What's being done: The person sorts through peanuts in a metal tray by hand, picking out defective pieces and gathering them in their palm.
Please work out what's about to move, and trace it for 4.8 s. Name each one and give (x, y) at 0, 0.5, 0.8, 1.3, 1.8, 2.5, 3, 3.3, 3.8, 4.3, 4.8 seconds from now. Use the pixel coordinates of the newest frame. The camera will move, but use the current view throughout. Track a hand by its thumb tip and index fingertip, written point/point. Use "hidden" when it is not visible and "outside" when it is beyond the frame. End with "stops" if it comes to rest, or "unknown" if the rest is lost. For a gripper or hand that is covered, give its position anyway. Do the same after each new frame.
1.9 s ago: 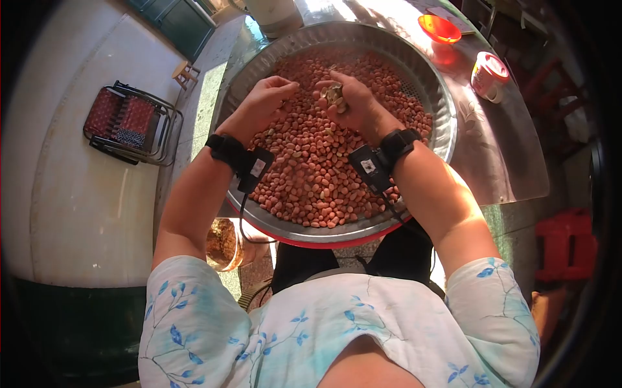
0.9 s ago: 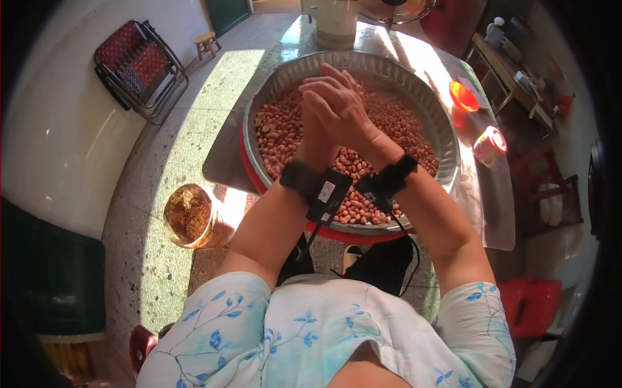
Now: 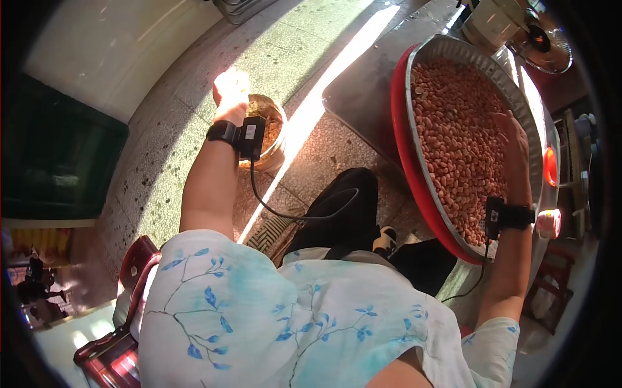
small bunch of defective peanuts and shell bits: hidden hidden hidden hidden hidden hidden hidden (507, 141) (513, 146) (519, 151) (517, 152)
left hand: (224, 66)/(232, 60) (264, 7)/(270, 6) (439, 78)/(443, 77) (441, 120)/(444, 116) (476, 103)/(479, 99) (489, 108)/(490, 102) (459, 106)/(459, 105) (525, 116)/(525, 116) (528, 106)/(525, 101) (489, 113)/(486, 110) (494, 111)/(497, 114)
right hand: (513, 115)/(498, 112) (514, 115)/(501, 113) (480, 139)/(478, 130) (493, 160)/(488, 149) (503, 149)/(500, 134) (508, 123)/(496, 123) (497, 122)/(489, 127) (523, 130)/(510, 123) (532, 156)/(535, 144) (523, 150)/(524, 134) (526, 147)/(523, 136)

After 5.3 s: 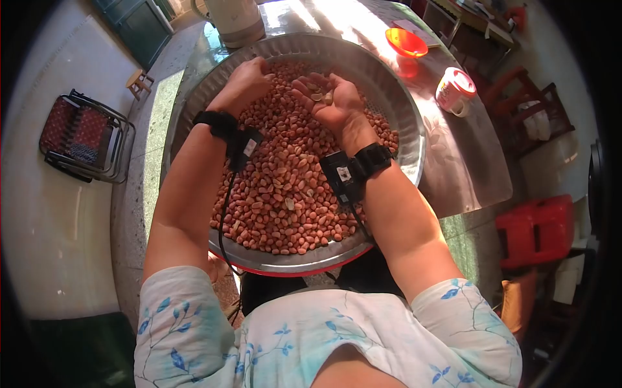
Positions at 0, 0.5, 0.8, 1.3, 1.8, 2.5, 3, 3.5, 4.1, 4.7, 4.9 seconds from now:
small bunch of defective peanuts and shell bits: (320, 96) (314, 100) (311, 99) (304, 98) (297, 104) (338, 81) (355, 76) (362, 75) hidden hidden hidden
left hand: (266, 73)/(265, 64) (266, 143)/(269, 135) (219, 127)/(226, 122) (217, 90)/(216, 91) (239, 71)/(237, 67) (267, 69)/(260, 66) (307, 190)/(311, 162) (254, 157)/(243, 162) (236, 130)/(235, 127) (279, 164)/(278, 158) (266, 157)/(273, 154)
right hand: (328, 77)/(309, 76) (309, 84)/(303, 79) (310, 76)/(303, 78) (302, 77)/(295, 79) (293, 83)/(287, 85) (339, 63)/(329, 67) (359, 58)/(350, 60) (365, 59)/(357, 60) (319, 68)/(320, 74) (310, 68)/(308, 74) (308, 69)/(310, 76)

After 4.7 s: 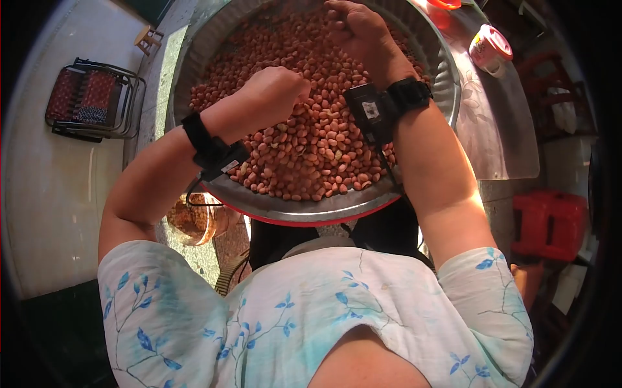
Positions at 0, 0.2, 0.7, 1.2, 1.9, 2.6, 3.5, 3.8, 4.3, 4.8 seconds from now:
small bunch of defective peanuts and shell bits: hidden hidden hidden (308, 49) (317, 38) (318, 34) hidden hidden hidden hidden
left hand: (295, 98)/(294, 92) (279, 92)/(288, 88) (296, 94)/(296, 93) (297, 16)/(296, 13) (270, 59)/(274, 57) (255, 56)/(252, 53) (304, 152)/(304, 140) (262, 90)/(266, 89) (250, 85)/(253, 75) (263, 95)/(259, 84)
right hand: outside/(329, 5) outside/(332, 6) outside/(330, 6) (301, 14)/(284, 30) (313, 19)/(306, 28) (311, 14)/(301, 26) (329, 16)/(324, 16) (325, 17)/(318, 16) stops

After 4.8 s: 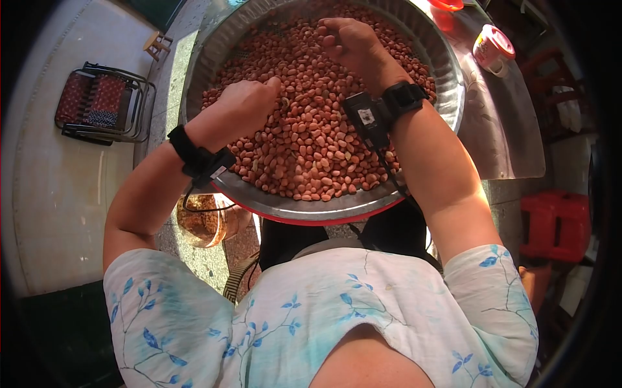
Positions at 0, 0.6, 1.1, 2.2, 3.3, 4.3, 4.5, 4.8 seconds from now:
left hand: (269, 101)/(265, 90) (267, 69)/(265, 66) (268, 50)/(278, 46) (286, 34)/(289, 44) (272, 49)/(270, 61) (263, 35)/(266, 34) (256, 34)/(261, 37) (262, 61)/(260, 63)
right hand: (327, 19)/(320, 20) (267, 62)/(271, 66) (281, 50)/(281, 57) (298, 46)/(295, 52) (315, 18)/(302, 23) (355, 33)/(359, 31) (329, 63)/(334, 60) (327, 73)/(329, 67)

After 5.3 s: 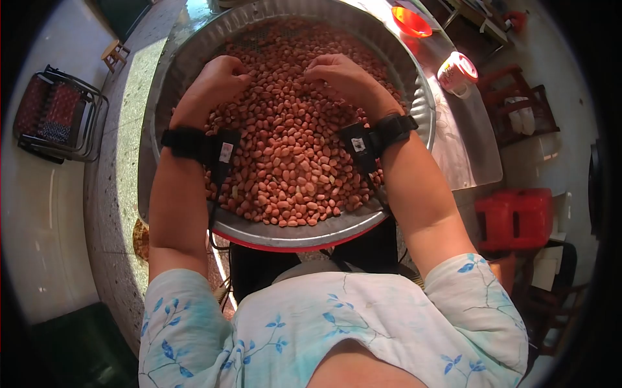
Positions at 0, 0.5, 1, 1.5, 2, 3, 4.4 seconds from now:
left hand: (246, 78)/(241, 79) (266, 52)/(262, 60) (252, 118)/(246, 116) (243, 194)/(233, 191) (295, 203)/(294, 205) (331, 176)/(330, 185) (318, 111)/(319, 125)
right hand: (310, 72)/(310, 77) (334, 30)/(323, 38) (293, 60)/(293, 71) (293, 64)/(291, 74) (293, 65)/(293, 76) (343, 30)/(344, 35) (404, 23)/(408, 38)

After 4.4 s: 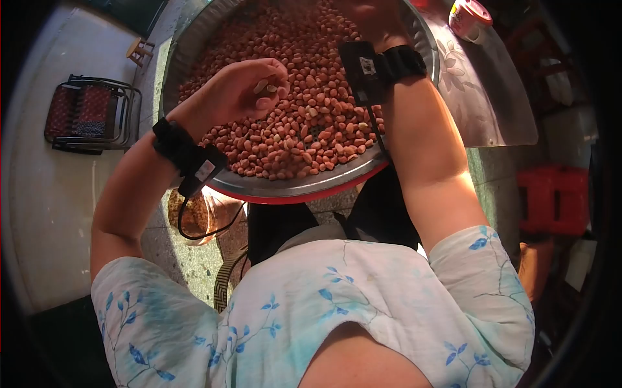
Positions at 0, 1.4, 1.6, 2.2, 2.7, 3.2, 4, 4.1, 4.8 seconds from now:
small bunch of defective peanuts and shell bits: hidden hidden hidden hidden (267, 30) outside (298, 9) (302, 7) outside
left hand: (279, 61)/(284, 74) (374, 105)/(387, 105) (366, 99)/(375, 102) (184, 60)/(194, 58) (220, 8)/(224, 9) (258, 23)/(253, 11) (258, 4)/outside (226, 23)/(220, 21) (288, 46)/(287, 41)
right hand: outside outside outside outside (264, 4)/(249, 23) outside outside outside outside

